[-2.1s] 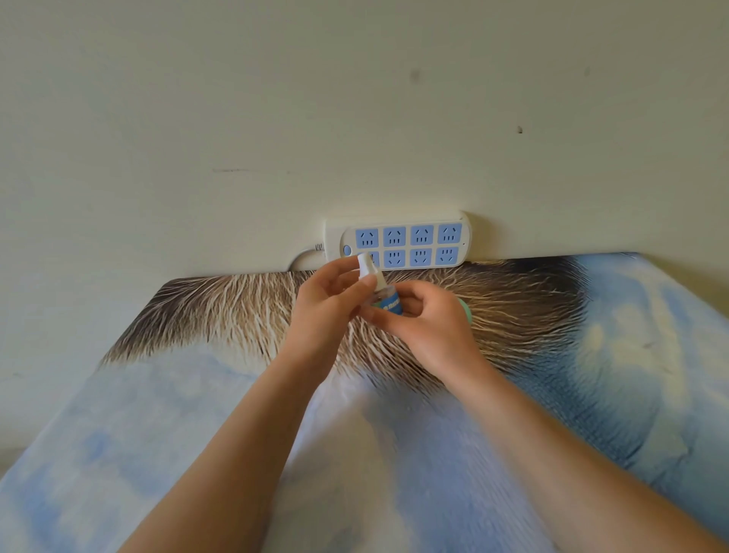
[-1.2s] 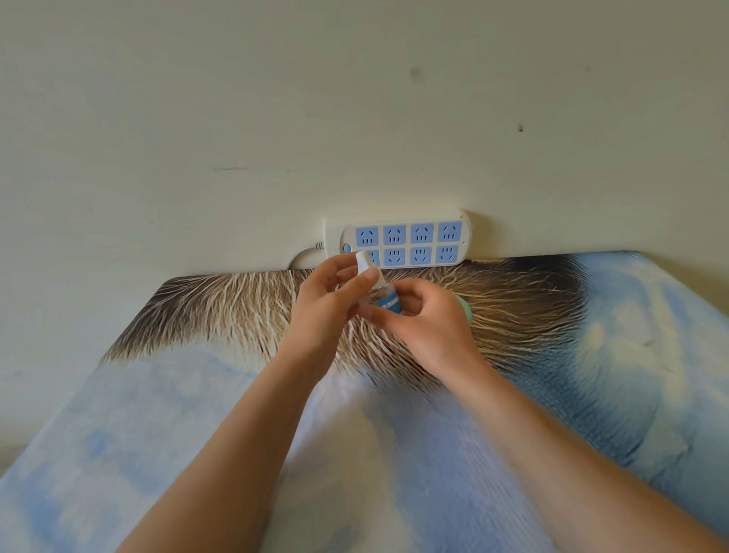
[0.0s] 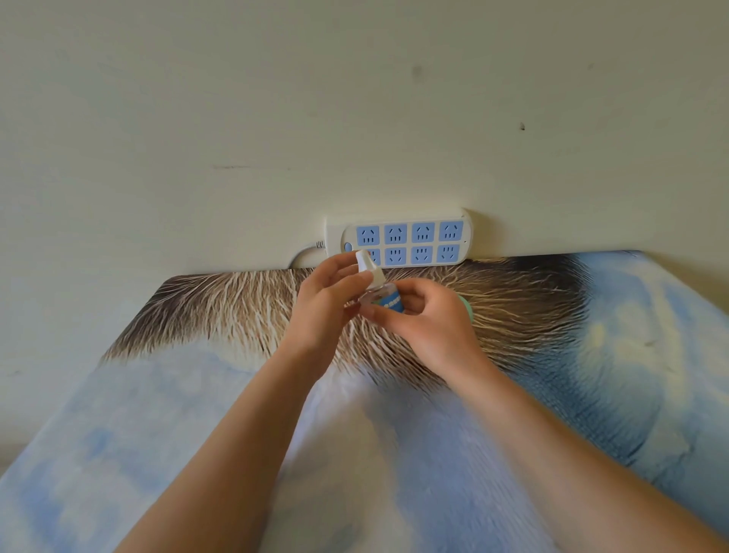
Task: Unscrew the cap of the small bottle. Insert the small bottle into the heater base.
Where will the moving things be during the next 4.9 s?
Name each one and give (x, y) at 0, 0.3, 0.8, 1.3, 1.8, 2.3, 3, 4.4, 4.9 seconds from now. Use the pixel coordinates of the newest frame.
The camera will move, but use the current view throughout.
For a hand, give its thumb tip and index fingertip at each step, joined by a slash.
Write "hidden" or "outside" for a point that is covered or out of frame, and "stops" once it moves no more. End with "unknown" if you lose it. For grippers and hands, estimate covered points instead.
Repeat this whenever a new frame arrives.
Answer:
small clear bottle with blue label: (385, 298) (382, 301) (385, 298) (385, 296) (385, 297) (384, 298) (385, 300) (439, 257) (472, 248)
white bottle cap: (369, 268) (363, 271) (369, 267) (370, 267) (370, 268) (367, 268) (319, 262) (300, 305) (300, 305)
left hand: (367, 279)/(368, 260) (374, 278)/(372, 260) (374, 281)/(370, 258) (363, 280)/(368, 259) (367, 270)/(371, 257) (369, 277)/(364, 258) (327, 270)/(316, 259) (408, 288)/(405, 266) (474, 308)/(450, 274)
right hand: (362, 309)/(378, 291) (356, 313)/(376, 294) (361, 308)/(377, 292) (361, 308)/(375, 292) (361, 309)/(377, 292) (359, 310)/(376, 293) (363, 311)/(380, 287) (418, 259)/(433, 245) (452, 245)/(465, 238)

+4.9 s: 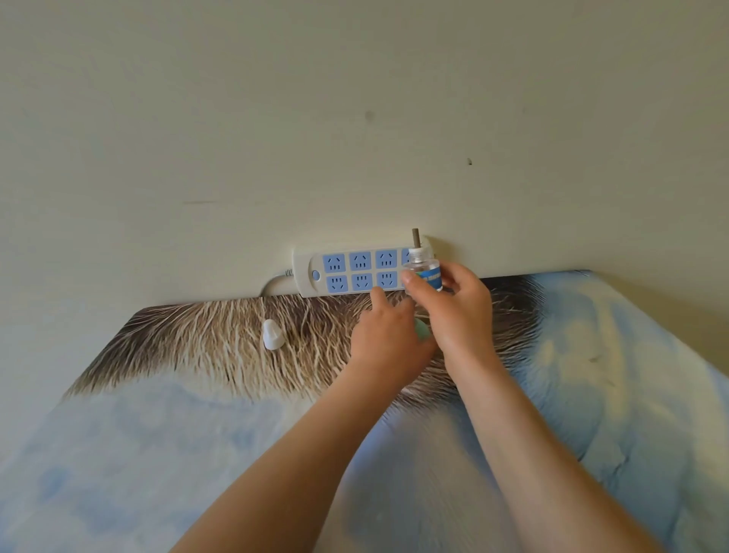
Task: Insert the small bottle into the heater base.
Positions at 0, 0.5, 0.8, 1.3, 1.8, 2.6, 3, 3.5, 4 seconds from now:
small clear bottle with blue label: (424, 275) (420, 275) (421, 275) (384, 295) (368, 302) stops
green and white plug-in heater: (420, 331) (416, 330) (381, 314) (313, 285) (310, 282) (315, 281) stops
left hand: (430, 331)/(409, 299) (433, 341)/(403, 302) (400, 321)/(373, 293) (310, 276)/(325, 279) (311, 274)/(330, 279) (323, 276)/(336, 273) (322, 275)/(327, 274) (329, 279)/(326, 271) (335, 281)/(322, 266)
right hand: (404, 273)/(418, 265) (403, 273)/(414, 264) (401, 273)/(411, 266) (361, 300)/(386, 280) (348, 317)/(369, 287) (347, 317)/(370, 285) (343, 319)/(369, 292) (343, 315)/(368, 287) (347, 307)/(366, 291)

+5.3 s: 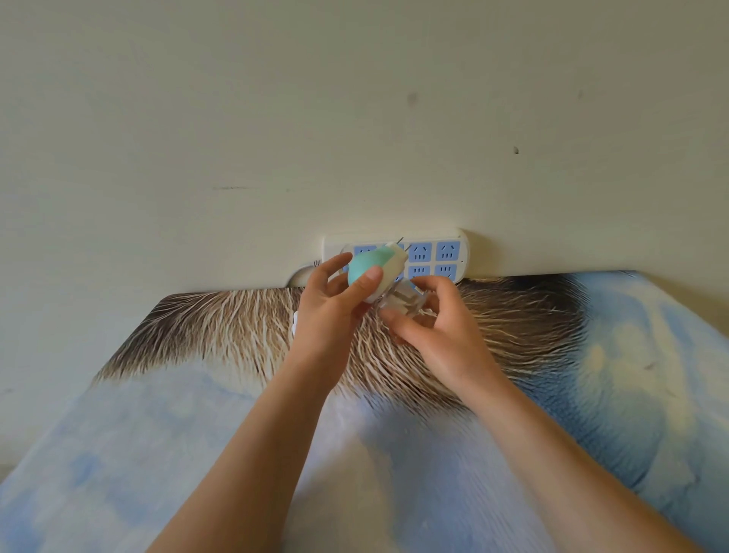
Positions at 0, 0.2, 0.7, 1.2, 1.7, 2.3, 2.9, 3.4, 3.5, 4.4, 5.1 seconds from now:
right hand: (380, 307)/(405, 282) (383, 305)/(402, 289) (386, 299)/(401, 286) (388, 301)/(401, 291) (388, 297)/(398, 288) (391, 298)/(399, 289) (379, 312)/(400, 287) (397, 294)/(403, 286) (387, 298)/(404, 286) (389, 296)/(405, 285) (404, 285)/(401, 292)

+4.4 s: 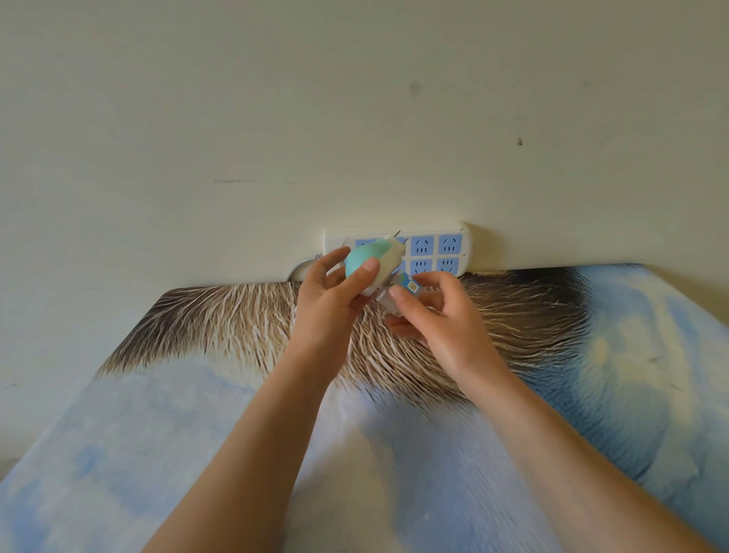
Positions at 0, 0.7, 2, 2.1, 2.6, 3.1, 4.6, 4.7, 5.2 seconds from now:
right hand: (390, 289)/(407, 278) (405, 278)/(403, 286) (382, 298)/(404, 282) (389, 293)/(406, 283) (401, 280)/(400, 279) (400, 284)/(403, 297) (390, 287)/(403, 278) (383, 299)/(402, 280) (408, 279)/(403, 293)

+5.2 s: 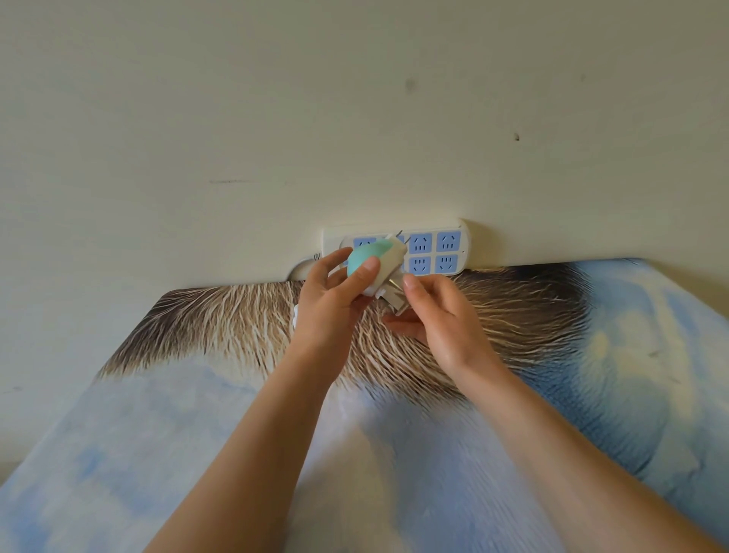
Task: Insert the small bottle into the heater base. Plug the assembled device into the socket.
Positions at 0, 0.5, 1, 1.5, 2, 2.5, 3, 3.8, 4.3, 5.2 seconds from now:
small clear bottle with blue label: (395, 292) (398, 289) (395, 293) (398, 292) (398, 297) (390, 301) (395, 307) (386, 308) (390, 319) (399, 323)
green and white plug-in heater: (375, 263) (373, 264) (374, 264) (374, 267) (375, 274) (368, 281) (379, 282) (373, 276) (390, 282) (404, 284)
left hand: (373, 261)/(357, 249) (373, 261)/(355, 250) (372, 260)/(356, 250) (373, 258)/(380, 263) (370, 260)/(386, 271) (369, 260)/(373, 274) (381, 268)/(386, 275) (373, 265)/(379, 268) (395, 281)/(393, 271) (415, 297)/(397, 257)
right hand: (406, 277)/(402, 290) (383, 301)/(407, 279) (398, 280)/(399, 292) (379, 300)/(408, 280) (382, 298)/(403, 297) (372, 317)/(405, 283) (376, 319)/(404, 310) (404, 270)/(400, 289) (424, 264)/(421, 286) (433, 260)/(426, 298)

